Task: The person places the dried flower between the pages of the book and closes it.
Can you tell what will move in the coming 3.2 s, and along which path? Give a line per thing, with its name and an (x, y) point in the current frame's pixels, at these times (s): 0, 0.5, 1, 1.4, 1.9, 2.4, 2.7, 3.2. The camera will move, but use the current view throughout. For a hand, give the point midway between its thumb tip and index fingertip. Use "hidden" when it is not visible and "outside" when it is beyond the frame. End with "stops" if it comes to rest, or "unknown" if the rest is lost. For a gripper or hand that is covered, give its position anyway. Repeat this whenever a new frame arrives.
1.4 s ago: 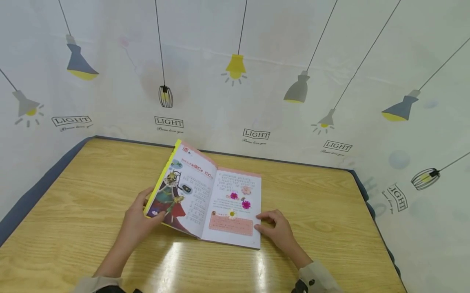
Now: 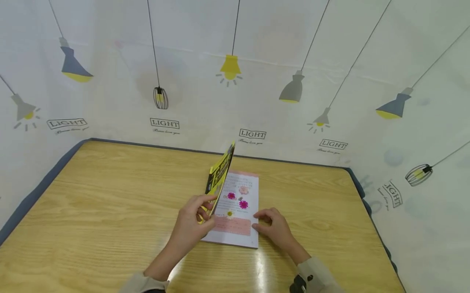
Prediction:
left hand: (217, 205) (235, 212) (247, 217) (252, 224) (254, 231) stops
right hand: (253, 218) (256, 210) (255, 193) (256, 201) (256, 208) stops

